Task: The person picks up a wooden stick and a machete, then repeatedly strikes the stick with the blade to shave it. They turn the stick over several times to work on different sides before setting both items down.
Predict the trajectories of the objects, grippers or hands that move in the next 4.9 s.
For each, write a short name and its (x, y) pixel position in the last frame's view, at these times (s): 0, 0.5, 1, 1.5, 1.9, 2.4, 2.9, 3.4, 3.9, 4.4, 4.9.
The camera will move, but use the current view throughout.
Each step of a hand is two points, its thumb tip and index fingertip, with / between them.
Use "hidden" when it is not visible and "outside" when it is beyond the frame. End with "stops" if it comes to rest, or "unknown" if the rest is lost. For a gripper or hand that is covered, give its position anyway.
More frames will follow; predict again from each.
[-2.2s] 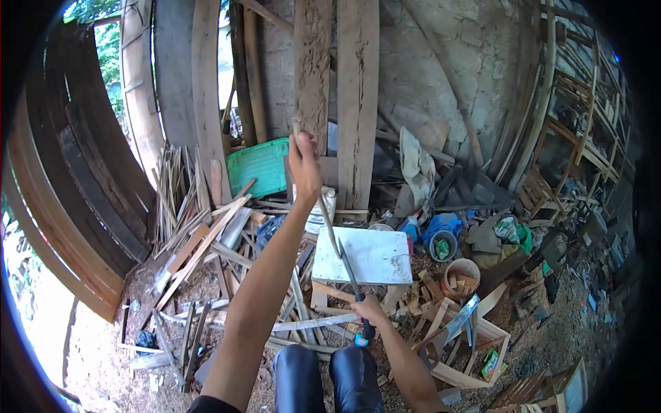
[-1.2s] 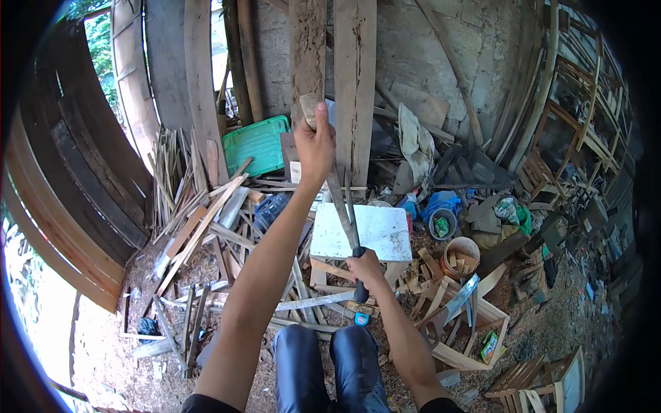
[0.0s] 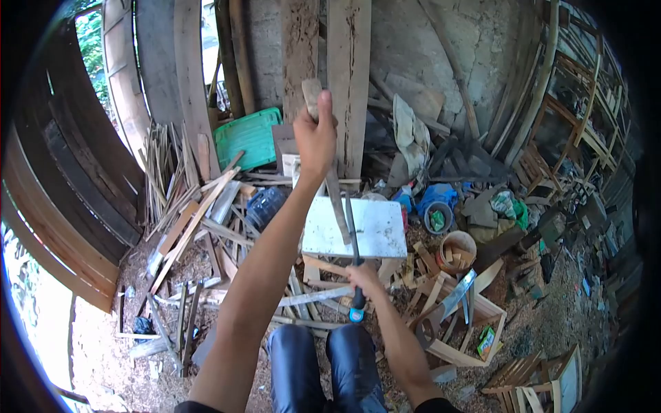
long wooden stick: (332, 180) (340, 177) (339, 162) (345, 179) (320, 220) (315, 208) (272, 197) (329, 186) (336, 173) (323, 174) (315, 173)
black-handled machete: (354, 246) (356, 250) (370, 236) (431, 168) (444, 204) (427, 232) (378, 261) (352, 246) (353, 247) (359, 252) (360, 248)
left hand: (323, 87)/(327, 113) (342, 89)/(342, 114) (339, 145)/(340, 144) (343, 191)/(339, 194) (311, 234)/(304, 217) (210, 198)/(214, 194) (220, 118)/(230, 131) (295, 109)/(290, 115) (310, 93)/(305, 100) (288, 101)/(294, 112) (279, 103)/(284, 124)
right hand: (347, 267)/(350, 271) (350, 277)/(355, 281) (354, 256)/(358, 265) (397, 185)/(401, 190) (415, 189)/(420, 189) (412, 213)/(411, 215) (363, 277)/(366, 286) (345, 270)/(354, 276) (347, 269)/(353, 271) stops

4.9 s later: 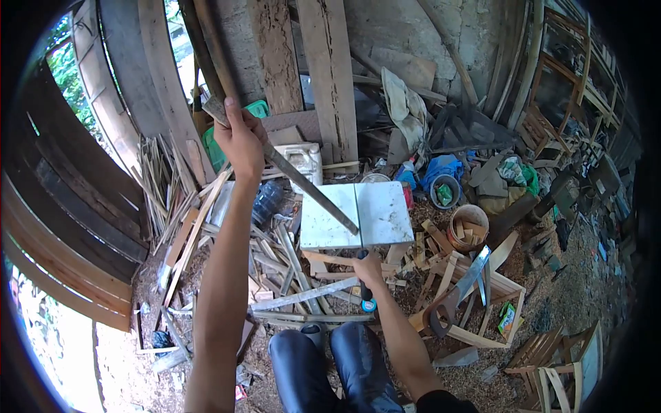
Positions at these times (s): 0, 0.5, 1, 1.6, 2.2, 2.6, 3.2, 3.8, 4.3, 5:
long wooden stick: (286, 168) (299, 168) (305, 170) (305, 163) (291, 170) (280, 224) (291, 200) (280, 190) (331, 203) (309, 165)
black-handled machete: (360, 237) (360, 240) (356, 237) (391, 233) (427, 164) (460, 181) (468, 217) (428, 223) (412, 186) (369, 164)
left hand: (232, 99)/(242, 120) (248, 90)/(248, 99) (252, 90)/(253, 96) (313, 164)/(302, 151) (302, 182)/(290, 169) (290, 237)/(284, 213) (188, 205)/(171, 190) (257, 183)/(242, 175) (332, 186)/(333, 192) (282, 154)/(281, 117)
right hand: (354, 259)/(357, 264) (350, 263)/(354, 270) (351, 261)/(354, 266) (377, 258)/(381, 263) (394, 200)/(415, 187) (421, 186)/(431, 190) (451, 197)/(446, 198) (404, 214)/(403, 213) (373, 232)/(382, 211) (338, 204)/(351, 192)

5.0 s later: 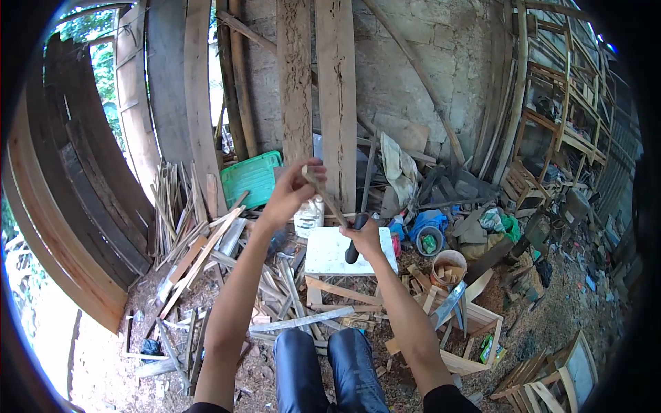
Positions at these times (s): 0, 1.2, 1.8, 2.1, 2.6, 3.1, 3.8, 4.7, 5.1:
long wooden stick: (326, 198) (345, 209) (352, 198) (351, 195) (342, 204) (354, 194) (359, 194) (352, 192) (352, 194)
black-handled machete: (365, 204) (358, 235) (361, 218) (364, 225) (377, 256) (366, 237) (366, 224) (364, 225) (362, 235)
left hand: (317, 186)/(317, 165) (318, 144)/(333, 160) (335, 138)/(344, 161) (337, 137)/(342, 162) (313, 145)/(319, 150) (348, 136)/(352, 145) (343, 135)/(350, 150) (336, 128)/(344, 144) (335, 131)/(341, 145)
right hand: (341, 231)/(351, 223) (348, 260)/(352, 265) (351, 250)/(356, 253) (354, 256)/(359, 260) (371, 279)/(374, 285) (354, 258)/(358, 262) (351, 245)/(357, 248) (352, 248)/(355, 251) (352, 256)/(355, 258)

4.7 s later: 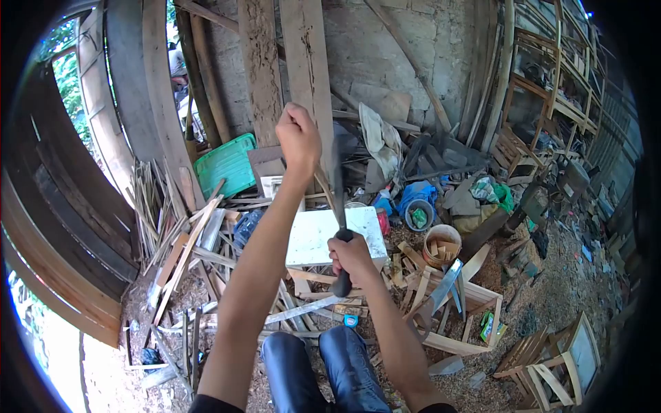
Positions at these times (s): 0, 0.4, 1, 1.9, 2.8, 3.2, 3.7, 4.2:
long wooden stick: (321, 180) (321, 181) (334, 185) (337, 186) (322, 184) (334, 187) (343, 188) (342, 187)
black-handled machete: (341, 215) (341, 225) (355, 216) (353, 214) (359, 188) (360, 204) (371, 195) (382, 198)
left hand: (294, 103)/(306, 122) (292, 106)/(303, 123) (311, 102)/(320, 120) (316, 105)/(325, 120) (301, 97)/(310, 111) (330, 98)/(334, 113) (343, 97)/(347, 113) (346, 96)/(349, 115)
right hand: (330, 242)/(333, 246) (331, 250)/(335, 253) (345, 248)/(350, 252) (346, 248)/(351, 252) (341, 218)/(344, 223) (344, 239)/(349, 242) (350, 226)/(355, 229) (356, 227)/(362, 229)

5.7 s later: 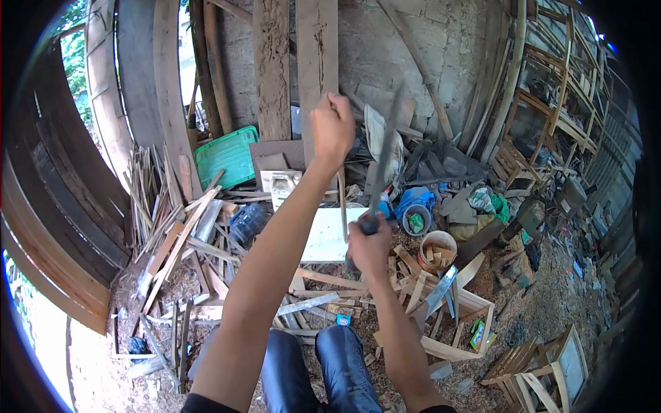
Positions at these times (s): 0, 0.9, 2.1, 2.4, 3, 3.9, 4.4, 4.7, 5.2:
long wooden stick: (342, 181) (353, 189) (353, 182) (351, 182) (356, 182) (347, 179) (349, 181) (345, 181) (366, 181)
black-handled machete: (376, 196) (365, 210) (373, 216) (363, 223) (366, 217) (354, 225) (359, 229) (381, 208) (393, 204)
left hand: (335, 92)/(340, 110) (361, 95)/(362, 112) (350, 89)/(354, 108) (350, 90)/(353, 108) (360, 92)/(363, 110) (347, 89)/(351, 106) (339, 91)/(343, 107) (322, 91)/(328, 106) (367, 90)/(370, 106)
right hand: (352, 223)/(356, 231) (356, 235)/(360, 241) (358, 241)/(366, 237) (355, 251)/(358, 251) (356, 247)/(361, 248) (345, 248)/(351, 249) (346, 253)/(350, 254) (367, 238)/(373, 239) (376, 231)/(382, 230)

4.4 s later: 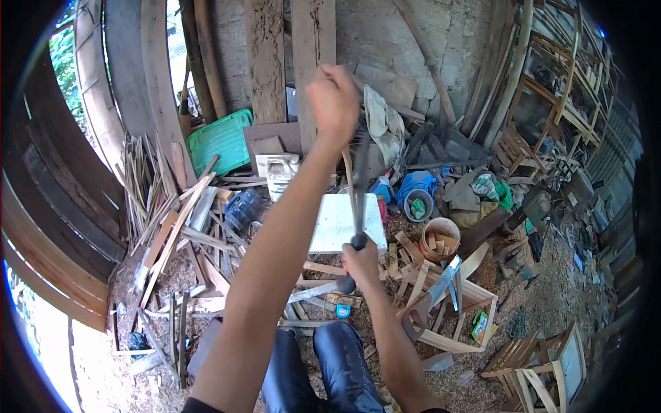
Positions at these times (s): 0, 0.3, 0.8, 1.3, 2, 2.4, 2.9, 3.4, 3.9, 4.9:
long wooden stick: (348, 168) (344, 168) (368, 169) (369, 165) (361, 160) (369, 162) (327, 160) (303, 164) (303, 171) (297, 172)
black-handled machete: (359, 219) (385, 197) (399, 193) (394, 188) (409, 188) (394, 191) (371, 238) (319, 219) (319, 228) (318, 231)
left hand: (336, 65)/(341, 84) (317, 66)/(323, 82) (369, 64)/(373, 82) (373, 64)/(374, 83) (352, 62)/(357, 82) (357, 64)/(361, 81) (316, 48)/(320, 66) (300, 59)/(304, 80) (297, 60)/(303, 78) (288, 66)/(295, 87)
right hand: (346, 246)/(350, 247) (368, 231)/(375, 232) (379, 224)/(386, 222) (380, 220)/(382, 218) (385, 208)/(396, 205) (379, 223)/(386, 221) (363, 263)/(366, 268) (312, 246)/(316, 247) (314, 253)/(319, 255) (314, 254)/(319, 255)

